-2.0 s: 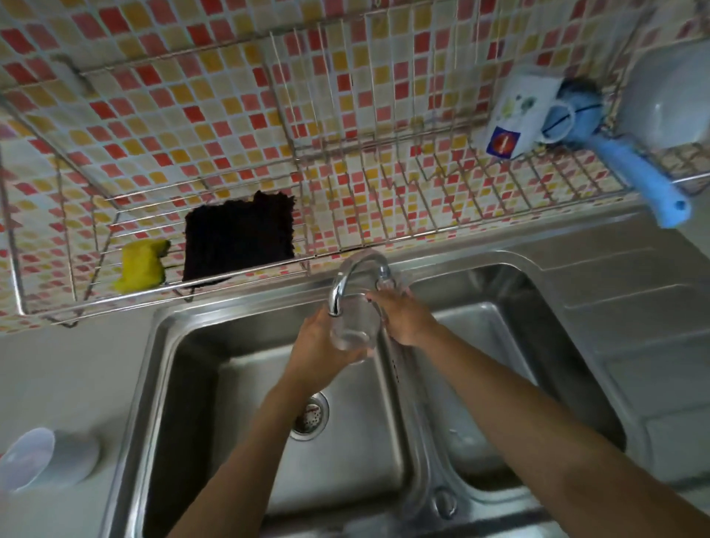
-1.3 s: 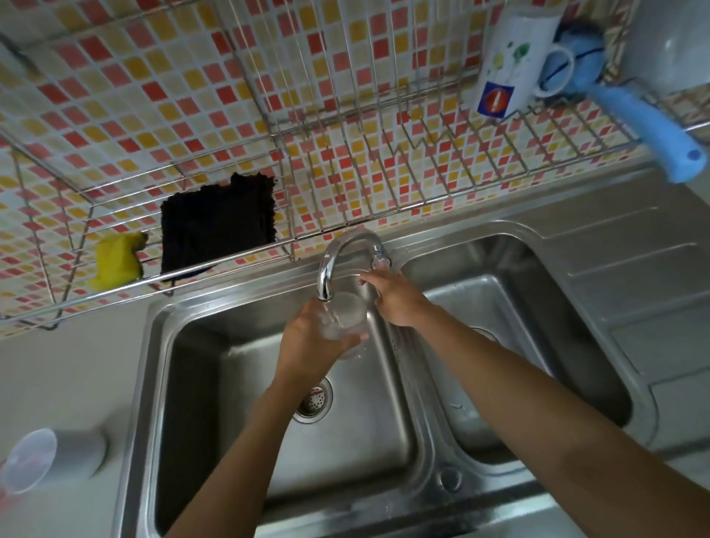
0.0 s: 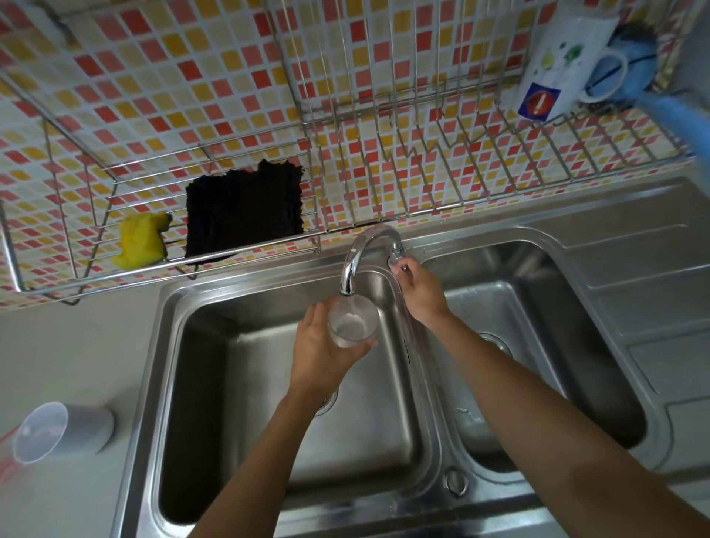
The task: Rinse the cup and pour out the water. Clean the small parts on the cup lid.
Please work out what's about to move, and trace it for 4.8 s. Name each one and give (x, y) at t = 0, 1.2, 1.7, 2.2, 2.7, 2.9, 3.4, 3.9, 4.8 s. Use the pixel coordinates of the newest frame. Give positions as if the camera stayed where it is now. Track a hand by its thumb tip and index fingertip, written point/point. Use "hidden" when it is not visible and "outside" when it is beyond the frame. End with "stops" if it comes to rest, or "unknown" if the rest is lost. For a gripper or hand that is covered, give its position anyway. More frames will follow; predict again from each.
clear plastic cup: (353, 322) (292, 390) (268, 458) (242, 443) (237, 425) (242, 426) (221, 450) (73, 505) (18, 520)
left hand: (375, 343)/(344, 298) (316, 412)/(285, 367) (275, 482)/(261, 429) (250, 477)/(269, 433) (245, 467)/(277, 434) (251, 462)/(265, 422) (243, 477)/(210, 426) (109, 507)/(49, 486) outside
right hand: (397, 267)/(396, 270) (368, 393)/(391, 360) (331, 454)/(354, 419) (333, 449)/(358, 414) (331, 450)/(355, 413) (330, 449)/(355, 413) (339, 453)/(350, 431) (294, 463)/(293, 445) (66, 461)/(88, 409)

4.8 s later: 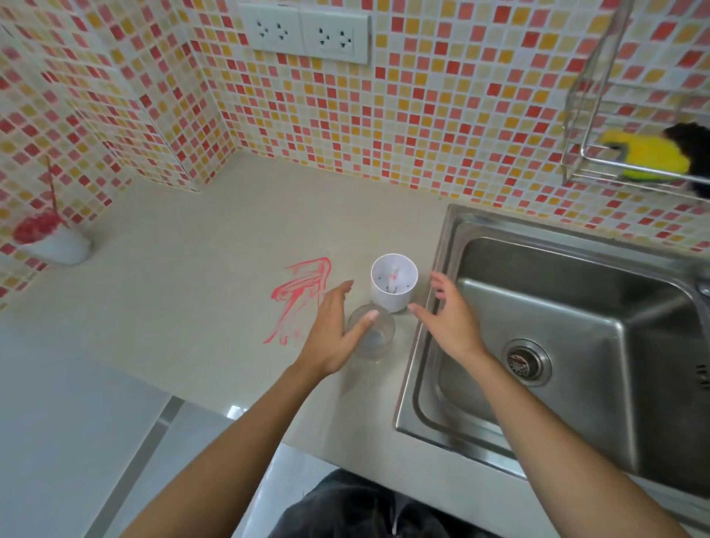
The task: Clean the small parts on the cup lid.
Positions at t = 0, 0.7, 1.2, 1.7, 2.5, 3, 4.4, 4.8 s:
small white stick: (394, 276) (393, 272) (398, 254) (500, 220) (604, 220) (693, 240) (684, 235) (695, 239)
yellow and green sponge: (648, 156) (648, 156) (648, 156) (662, 169) (690, 196) (709, 264) (709, 250) outside
left hand: (375, 313)/(351, 282) (391, 265)/(401, 259) (395, 244)/(403, 239) (482, 214)/(485, 205) (592, 218)/(585, 222) (696, 240)/(700, 244) (696, 232)/(688, 234) (688, 230)/(680, 233)
right hand: (410, 307)/(431, 274) (381, 296)/(402, 249) (387, 304)/(414, 244) (636, 122)/(630, 107) (688, 192)/(694, 146) outside (700, 263)/outside (709, 272)/outside

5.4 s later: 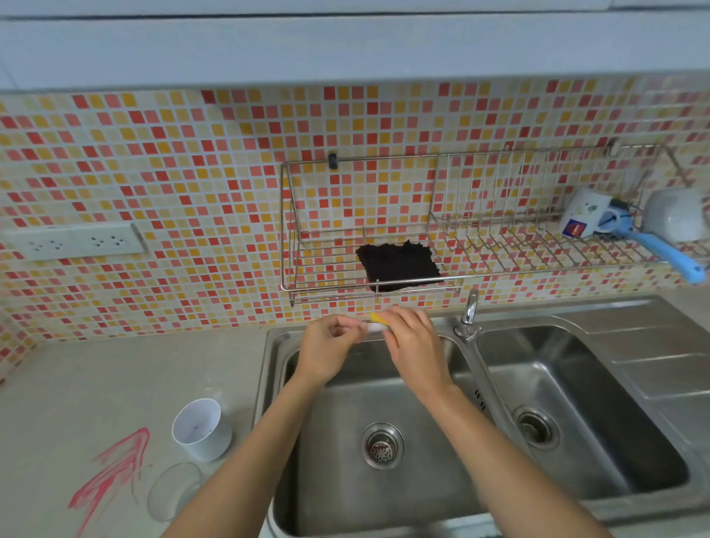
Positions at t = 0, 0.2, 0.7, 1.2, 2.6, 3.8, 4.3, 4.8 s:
small white stick: (374, 326) (371, 331) (378, 324) (377, 328) (472, 336) (467, 350) (448, 352) (412, 352)
yellow and green sponge: (379, 318) (378, 322) (401, 317) (391, 336) (469, 350) (490, 389) (466, 383) (459, 392)
left hand: (363, 326)/(363, 327) (369, 342)/(370, 327) (362, 324)/(368, 329) (366, 324)/(372, 329) (470, 337)/(469, 331) (464, 338)/(460, 333) (442, 345)/(441, 340) (407, 347)/(403, 344)
right hand: (385, 336)/(380, 314) (388, 334)/(378, 319) (403, 332)/(401, 306) (398, 341)/(393, 316) (471, 348)/(474, 321) (500, 374)/(491, 359) (469, 369)/(463, 358) (452, 346)/(446, 359)

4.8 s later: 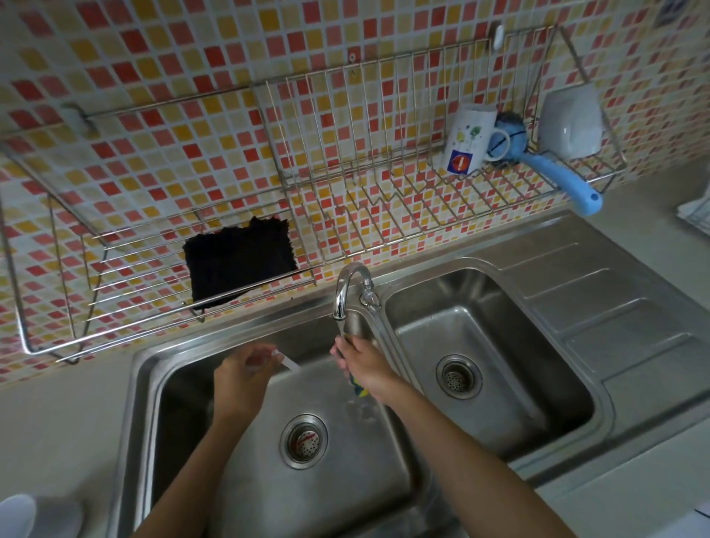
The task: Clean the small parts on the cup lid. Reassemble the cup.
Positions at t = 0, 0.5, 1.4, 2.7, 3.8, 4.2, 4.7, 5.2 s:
white cup lid: (39, 518) (39, 518) (39, 518) (39, 518) (37, 522) (38, 513) outside outside
small white stick: (286, 361) (297, 360) (262, 407) outside outside outside outside hidden
yellow and green sponge: (358, 383) (365, 376) (375, 366) (121, 297) (125, 291) stops
left hand: (278, 357)/(274, 353) (289, 355)/(286, 351) (269, 415)/(263, 411) outside outside/(0, 516) outside outside outside
right hand: (338, 337)/(332, 355) (356, 327)/(352, 348) (365, 372)/(364, 378) (11, 332)/(14, 323) outside/(11, 509) outside/(33, 492) outside outside

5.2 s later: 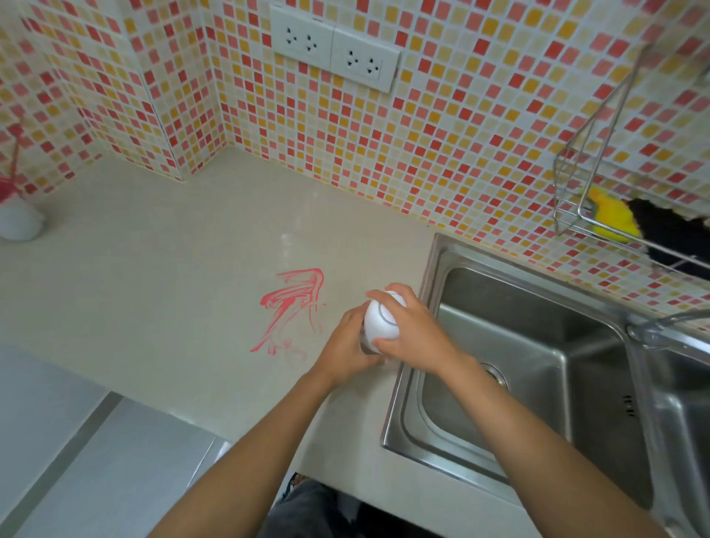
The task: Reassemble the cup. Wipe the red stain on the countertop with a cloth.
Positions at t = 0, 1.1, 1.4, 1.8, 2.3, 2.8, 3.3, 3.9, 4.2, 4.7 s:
white cup lid: (383, 321) (405, 328) (405, 328) (405, 328) (405, 328) (405, 328) (405, 328) (390, 325) (320, 274) (203, 229)
black cloth: (672, 238) (672, 238) (672, 238) (672, 238) (683, 237) (687, 215) (526, 297) (407, 381) (368, 371) (325, 265)
left hand: (392, 355)/(378, 305) (371, 315)/(371, 262) (439, 312)/(439, 264) (655, 266)/(675, 216) (674, 255)/(667, 202) (675, 268)/(664, 212) (439, 343)/(409, 278) (390, 356)/(388, 304) (336, 303)/(318, 253) (234, 261)/(207, 219)
right hand: (375, 343)/(368, 294) (445, 295)/(475, 257) (499, 336)/(526, 305) outside (651, 238)/(649, 224) outside (552, 314)/(540, 294) (407, 396)/(415, 387) (334, 372)/(337, 367) (299, 261)/(308, 243)

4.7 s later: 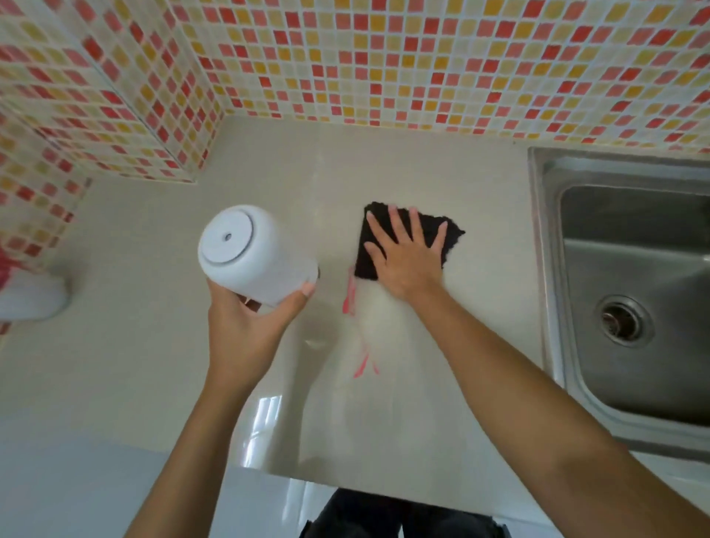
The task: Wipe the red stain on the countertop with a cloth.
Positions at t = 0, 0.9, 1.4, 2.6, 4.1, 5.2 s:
white cup lid: (255, 256) (238, 204) (289, 179) (227, 183) (317, 203) (279, 227)
black cloth: (404, 240) (348, 328) (395, 235) (442, 286) (432, 323) (400, 192)
left hand: (311, 288)/(253, 237) (285, 227)/(228, 185) (330, 207)/(280, 162) (274, 210)/(219, 183) (356, 235)/(306, 189) (323, 257)/(268, 207)
right hand: (371, 245)/(373, 216) (307, 337)/(317, 296) (364, 239)/(379, 210) (411, 289)/(433, 258) (394, 335)/(401, 291) (367, 196)/(383, 170)

